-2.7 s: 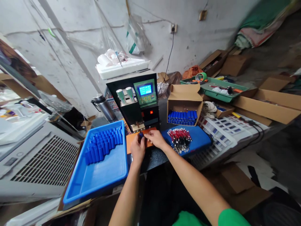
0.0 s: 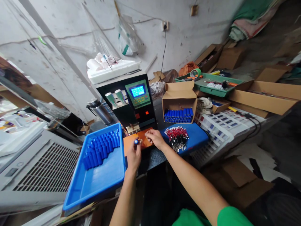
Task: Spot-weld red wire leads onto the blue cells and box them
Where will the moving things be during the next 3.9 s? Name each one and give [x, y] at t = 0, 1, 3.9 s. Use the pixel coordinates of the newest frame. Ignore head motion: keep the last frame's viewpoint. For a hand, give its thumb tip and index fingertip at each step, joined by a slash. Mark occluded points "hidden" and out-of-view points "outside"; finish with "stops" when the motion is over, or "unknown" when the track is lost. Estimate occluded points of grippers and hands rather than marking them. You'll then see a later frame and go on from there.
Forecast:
blue cylindrical battery cell: [136, 143] [137, 138] [169, 118]
left hand: [141, 142]/[139, 138] [141, 138]/[140, 136] [148, 140]/[146, 137]
right hand: [145, 134]/[147, 136] [142, 132]/[144, 134] [171, 120]/[170, 115]

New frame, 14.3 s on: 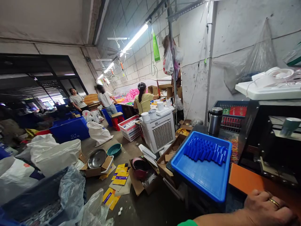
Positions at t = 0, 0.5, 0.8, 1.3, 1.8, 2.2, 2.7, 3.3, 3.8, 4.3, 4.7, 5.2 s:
blue cylindrical battery cell: hidden hidden hidden hidden hidden hidden hidden hidden [258, 167] [266, 167] stops
red and black wire lead: hidden hidden hidden outside outside outside outside outside outside [297, 179] [278, 165] [275, 163]

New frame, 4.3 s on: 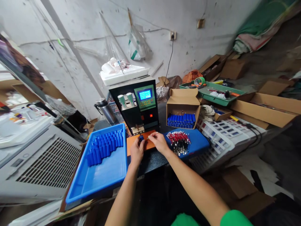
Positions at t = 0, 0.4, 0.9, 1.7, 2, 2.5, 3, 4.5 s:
red and black wire lead: [148, 138] [143, 134] [142, 134] [142, 134] [143, 135] [146, 138] [146, 142] [150, 138]
left hand: [144, 140]/[143, 137] [143, 139]/[142, 136] [143, 139]/[143, 137] [143, 139]/[142, 137] [143, 139]/[143, 137] [144, 139]/[142, 136] [144, 145]/[144, 144] [145, 139]/[144, 140]
right hand: [149, 136]/[150, 138] [142, 133]/[143, 135] [142, 134]/[143, 135] [142, 134]/[142, 135] [143, 135]/[143, 135] [147, 134]/[147, 138] [148, 134]/[148, 138] [151, 135]/[151, 136]

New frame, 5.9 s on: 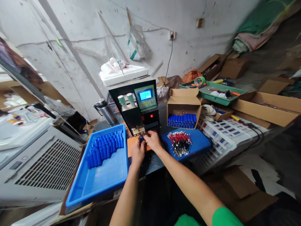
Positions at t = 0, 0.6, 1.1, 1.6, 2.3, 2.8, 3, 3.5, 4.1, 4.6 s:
blue cylindrical battery cell: [142, 139] [141, 140] [141, 140] [141, 140] [158, 135] [182, 113] hidden hidden hidden hidden
red and black wire lead: [143, 136] [143, 136] [143, 136] [145, 138] [163, 137] hidden hidden hidden hidden hidden
left hand: [144, 141]/[143, 137] [143, 141]/[143, 136] [143, 141]/[143, 137] [144, 140]/[145, 138] [154, 146]/[154, 140] [154, 147]/[155, 144] [154, 147]/[155, 144] [155, 147]/[156, 144] stops
right hand: [144, 136]/[145, 137] [143, 135]/[144, 138] [143, 136]/[144, 138] [145, 137]/[145, 140] [162, 134]/[161, 135] [182, 115]/[182, 111] [183, 115]/[181, 112] [183, 117]/[182, 115] [182, 117]/[179, 112] [189, 121]/[188, 122]

